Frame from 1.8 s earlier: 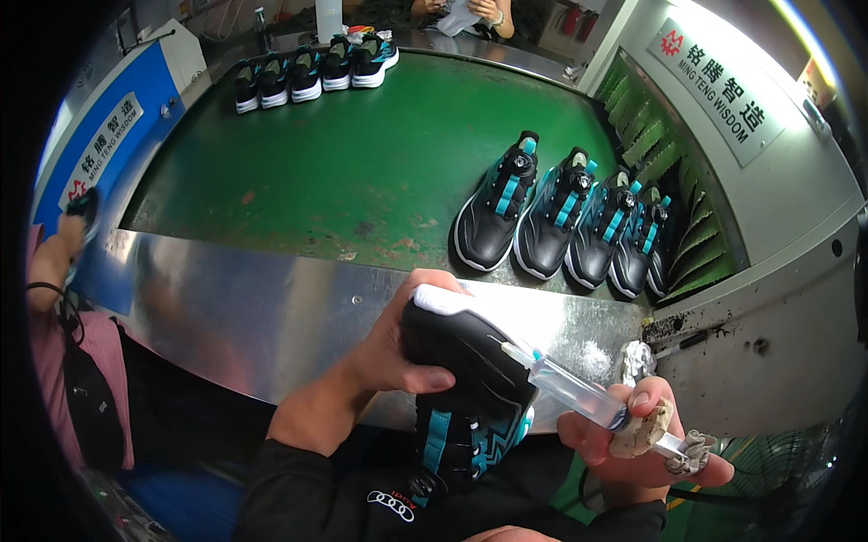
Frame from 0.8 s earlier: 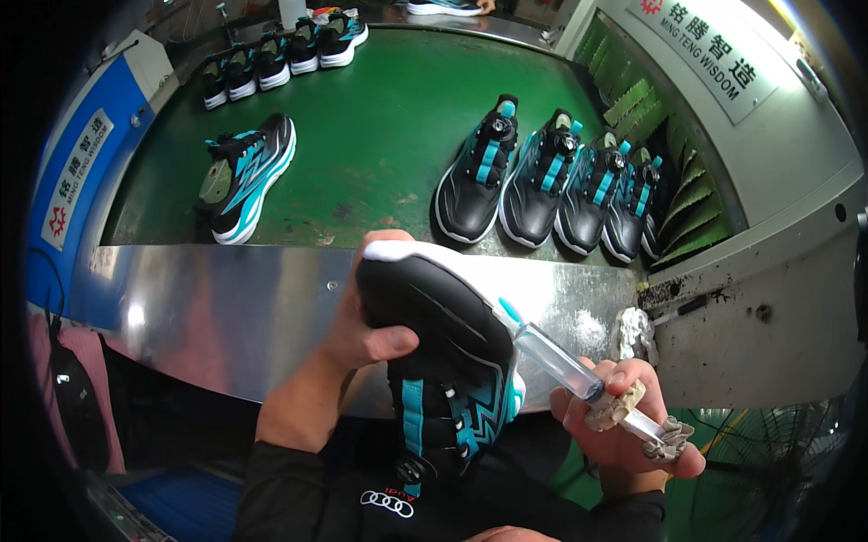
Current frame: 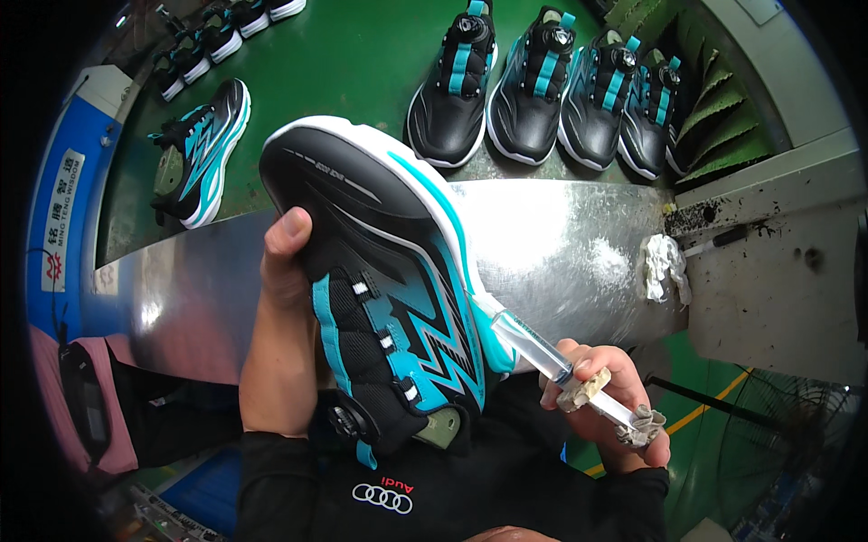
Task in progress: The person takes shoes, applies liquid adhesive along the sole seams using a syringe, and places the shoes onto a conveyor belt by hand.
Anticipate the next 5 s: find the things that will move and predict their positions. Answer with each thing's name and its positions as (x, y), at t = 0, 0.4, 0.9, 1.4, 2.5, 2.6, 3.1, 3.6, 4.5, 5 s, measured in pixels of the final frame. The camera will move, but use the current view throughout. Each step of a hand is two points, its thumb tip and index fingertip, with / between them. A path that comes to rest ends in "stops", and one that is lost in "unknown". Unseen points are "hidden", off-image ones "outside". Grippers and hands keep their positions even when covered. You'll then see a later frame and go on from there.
clear glue syringe: (564, 374) (566, 411) (572, 421) (564, 402) (529, 419) (528, 420) (558, 465) (621, 507) (620, 488) (596, 479)
black and teal sneaker: (387, 278) (390, 285) (392, 293) (370, 304) (383, 352) (385, 346) (416, 350) (466, 347) (517, 327) (517, 313)
left hand: (281, 219)/(331, 170) (272, 184)/(326, 158) (291, 173)/(337, 154) (265, 230)/(301, 225) (333, 457)/(340, 397) (339, 458)/(348, 398) (404, 470)/(437, 417) (495, 441)/(525, 414) (564, 392)/(583, 371) (569, 384)/(595, 362)
right hand: (672, 470)/(577, 367) (661, 492)/(572, 411) (652, 493)/(575, 420) (628, 483)/(565, 402) (564, 520)/(532, 419) (565, 521)/(531, 421) outside/(559, 465) outside/(624, 515) outside/(613, 504) (547, 534)/(583, 494)

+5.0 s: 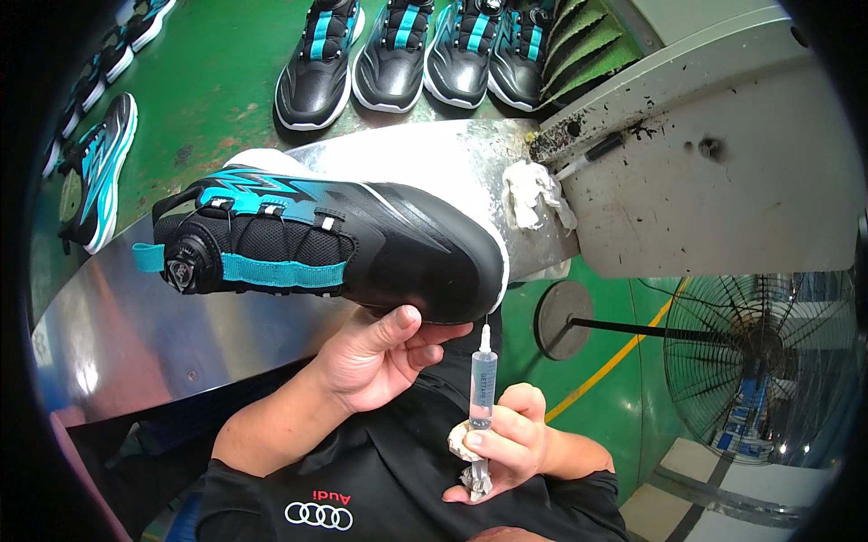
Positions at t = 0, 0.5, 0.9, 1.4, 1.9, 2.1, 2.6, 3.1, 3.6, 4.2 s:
clear glue syringe: (480, 417) (535, 395) (436, 252) (426, 244) (426, 247) (426, 245) (426, 247) (481, 257) (491, 287) (373, 296)
black and teal sneaker: (332, 244) (296, 280) (232, 293) (259, 69) stops
black and teal sneaker: (98, 173) (98, 173) (98, 173) (98, 173) (98, 173) (99, 171) (118, 252) (184, 266) (193, 248) (219, 293)
left hand: (402, 310)/(432, 284) (358, 389)/(389, 350) (206, 415)/(216, 352) (223, 100)/(234, 115) (67, 237)/(86, 247) (62, 231)/(76, 241) (102, 335)/(129, 365) (93, 237)/(108, 237) (138, 154)/(152, 153) (138, 293)/(147, 170)
right hand: (449, 488)/(464, 436) (469, 473)/(522, 418) (408, 318)/(430, 245) (399, 310)/(420, 238) (398, 308)/(421, 235) (397, 306)/(423, 236) (396, 310)/(423, 234) (455, 339)/(484, 245) (480, 379)/(488, 265) (745, 423)/(345, 284)

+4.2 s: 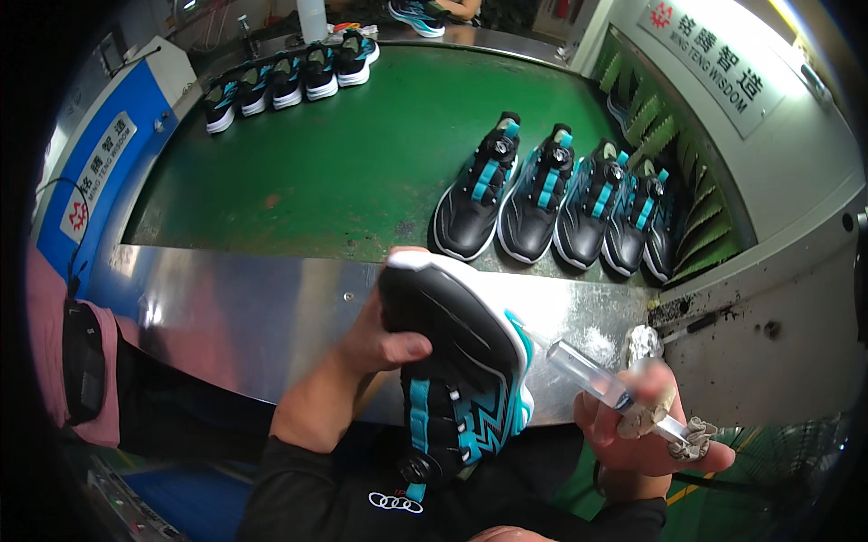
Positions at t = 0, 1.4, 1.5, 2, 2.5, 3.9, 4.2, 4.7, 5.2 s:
clear glue syringe: (620, 398) (589, 405) (588, 405) (568, 398) (550, 412) (544, 442) (530, 431) (522, 437) (518, 455)
black and teal sneaker: (458, 366) (451, 376) (446, 371) (429, 348) (432, 333) (407, 353) (375, 358) (410, 387) (435, 380)
left hand: (425, 348)/(432, 257) (426, 376)/(425, 278) (421, 369)/(421, 273) (391, 314)/(418, 246) (362, 265)/(407, 246) (327, 258)/(358, 265) (271, 310)/(283, 298) (309, 439)/(321, 403) (372, 482)/(396, 434)
right hand: (732, 465)/(638, 393) (713, 480)/(603, 401) (711, 478)/(605, 398) (674, 470)/(587, 390) (642, 479)/(561, 406) (601, 511)/(547, 441) (571, 509)/(531, 428) (552, 521)/(524, 435) (554, 541)/(521, 454)

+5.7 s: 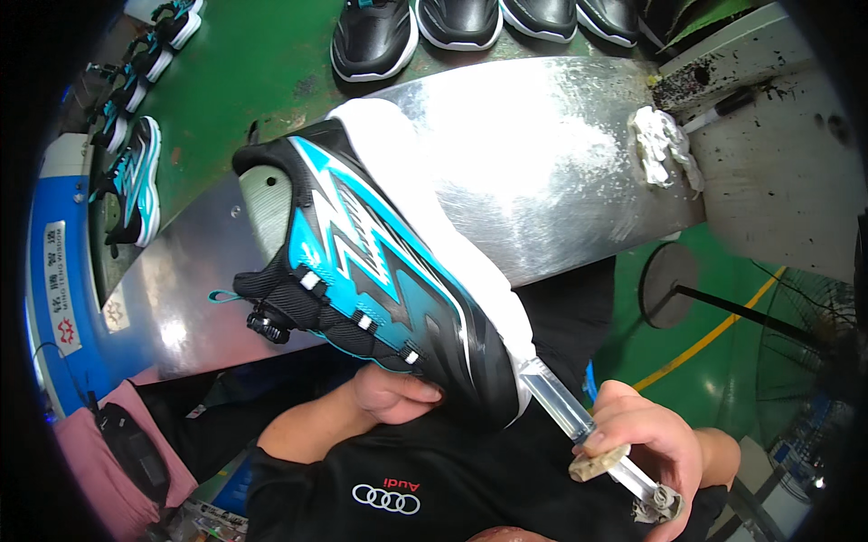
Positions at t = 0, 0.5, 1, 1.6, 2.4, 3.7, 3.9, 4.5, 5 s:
clear glue syringe: (583, 431) (661, 443) (646, 431) (601, 412) (628, 324) (563, 211) (558, 206) (555, 216) (598, 221)
black and teal sneaker: (380, 264) (440, 244) (460, 228) (455, 199) (356, 281) (318, 23) stops
black and teal sneaker: (132, 183) (132, 183) (132, 183) (132, 183) (132, 183) (132, 183) (132, 183) (139, 217) (255, 225)
left hand: (424, 399)/(464, 348) (509, 335)/(539, 298) (532, 304)/(557, 274) (537, 281)/(580, 253) (386, 410)/(423, 345) (164, 185)/(181, 185) (110, 246)/(131, 242) (103, 244)/(117, 261) (201, 309)/(224, 323)
right hand: outside/(583, 456) outside/(658, 472) outside/(644, 465) (546, 479)/(581, 432) (564, 403)/(625, 329) (522, 275)/(557, 192) (522, 272)/(555, 188) (520, 271)/(551, 192) (556, 312)/(597, 210)

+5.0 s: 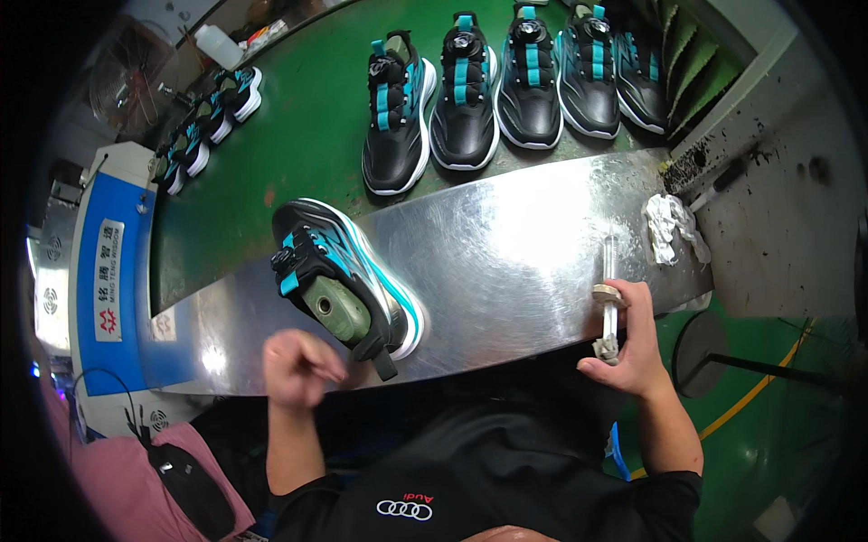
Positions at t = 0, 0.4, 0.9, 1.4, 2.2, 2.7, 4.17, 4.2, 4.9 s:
clear glue syringe: (609, 293) (628, 307) (615, 312) (509, 374) (430, 378) (492, 345) (544, 404) (545, 405) (550, 392)
black and teal sneaker: (347, 280) (336, 278) (374, 278) (406, 325) (405, 338) (388, 317) (390, 297) (389, 298) (377, 310)
left hand: (293, 337)/(311, 351) (264, 221)/(277, 225) (285, 228)/(301, 177) (342, 339)/(321, 237) (340, 352)/(314, 247) (307, 307)/(308, 209) (285, 216)/(320, 198) (284, 217)/(320, 197) (284, 230)/(313, 214)
right hand: (575, 364)/(609, 284) (614, 375)/(634, 285) (643, 444)/(616, 289) (756, 522)/(483, 387) outside/(412, 374) (712, 482)/(493, 328) (641, 487)/(544, 406) (640, 487)/(545, 405) (622, 475)/(547, 393)

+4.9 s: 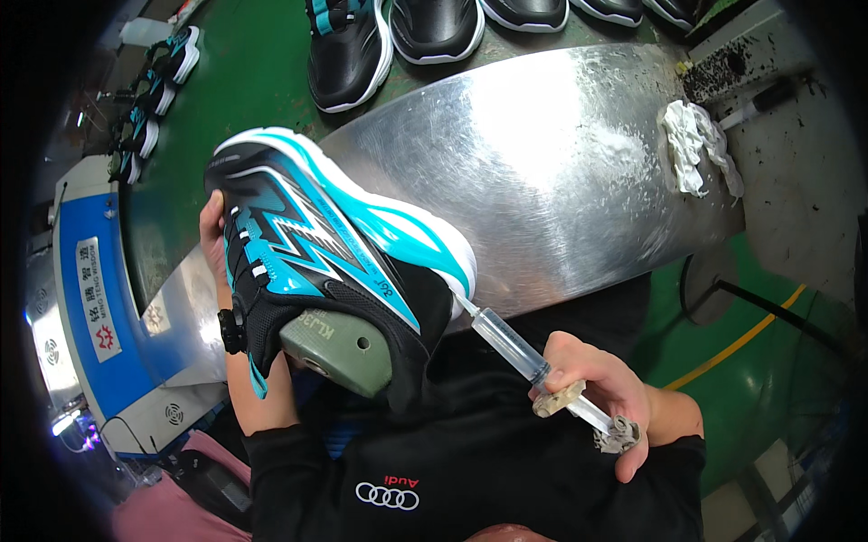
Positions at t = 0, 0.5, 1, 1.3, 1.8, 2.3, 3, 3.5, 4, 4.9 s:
clear glue syringe: (542, 375) (513, 355) (492, 362) (490, 373) (481, 404) (571, 479) (645, 491) (628, 471) (602, 447) (552, 321)
black and teal sneaker: (336, 264) (320, 279) (326, 305) (347, 303) (354, 291) (386, 295) (439, 279) (452, 260) (438, 231) (289, 279)
left hand: (214, 200)/(244, 171) (213, 285)/(228, 257) (254, 377)/(261, 340) (302, 413)/(308, 356) (360, 428)/(381, 357) (432, 417)/(474, 377) (520, 359)/(548, 320) (543, 330)/(571, 295) (532, 315)/(583, 271) (303, 389)/(353, 337)
right hand: (626, 485)/(538, 379) (569, 472)/(512, 355) (537, 480)/(493, 368) (533, 493)/(489, 379) (536, 527)/(482, 410) outside/(569, 492) outside/(638, 517) outside/(612, 501) (544, 509)/(580, 470) (511, 408)/(545, 337)

